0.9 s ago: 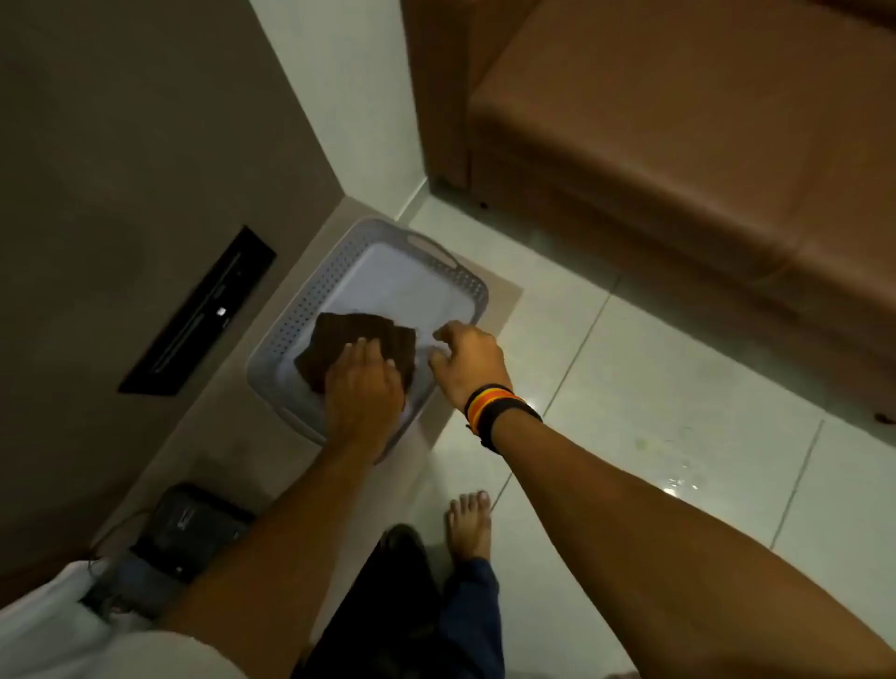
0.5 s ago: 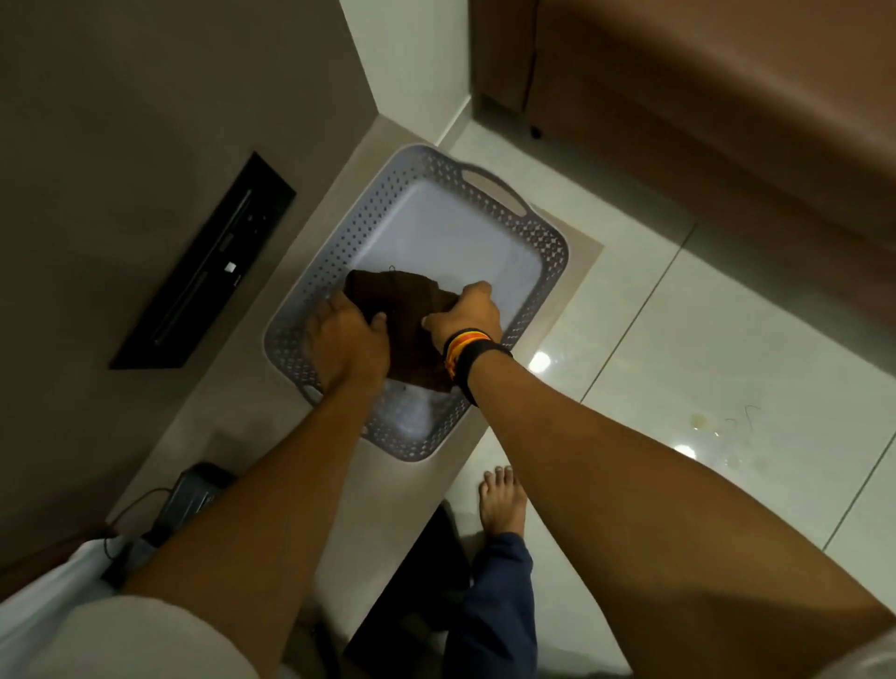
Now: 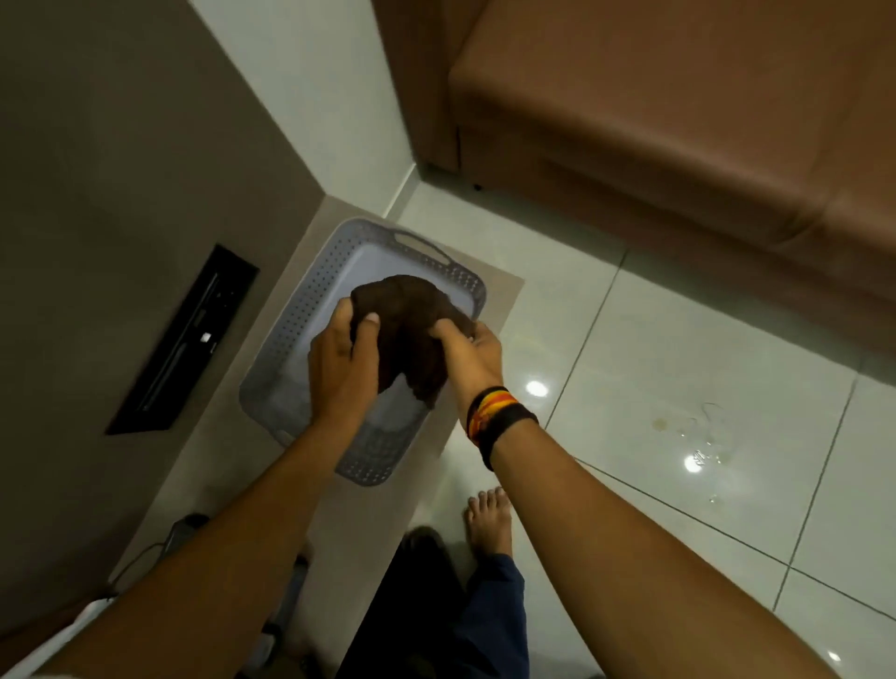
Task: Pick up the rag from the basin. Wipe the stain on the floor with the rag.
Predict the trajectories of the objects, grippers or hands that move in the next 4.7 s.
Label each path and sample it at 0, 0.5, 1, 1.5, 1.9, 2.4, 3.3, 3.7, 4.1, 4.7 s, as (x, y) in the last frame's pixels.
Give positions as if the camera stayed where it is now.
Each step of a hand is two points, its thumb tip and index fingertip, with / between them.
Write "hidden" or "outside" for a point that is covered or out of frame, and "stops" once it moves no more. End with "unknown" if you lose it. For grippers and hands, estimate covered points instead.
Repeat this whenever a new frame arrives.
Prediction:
dark brown rag: (410, 329) (799, 452) (840, 534) (725, 516) (730, 493) (717, 473) (655, 436) (734, 454) (711, 541) (711, 522)
left hand: (372, 316)/(372, 302) (776, 417)/(765, 379) (822, 478)/(819, 487) (702, 489)/(687, 469) (649, 460)/(610, 384) (639, 466)/(617, 386) (640, 464)/(617, 385) (637, 465)/(617, 387) (660, 495)/(652, 413) (663, 497)/(647, 414)
right hand: (434, 330)/(439, 324) (822, 472)/(806, 450) (884, 535)/(874, 522) (753, 515)/(789, 533) (725, 462)/(759, 492) (697, 458)/(722, 443) (634, 431)/(650, 409) (716, 432)/(746, 429) (690, 523)/(712, 508) (687, 510)/(705, 490)

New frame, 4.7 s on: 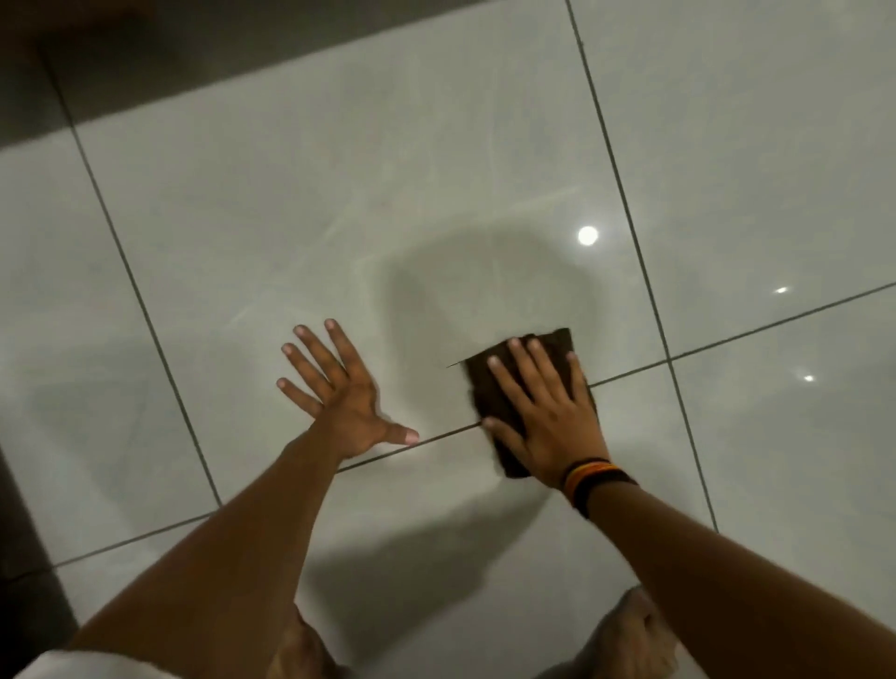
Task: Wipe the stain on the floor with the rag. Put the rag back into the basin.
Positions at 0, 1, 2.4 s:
dark brown rag: (532, 400) (460, 458) hidden
left hand: (434, 441)/(329, 331) (387, 430)/(351, 385) unknown
right hand: (490, 415)/(498, 358) (489, 440)/(549, 418) unknown

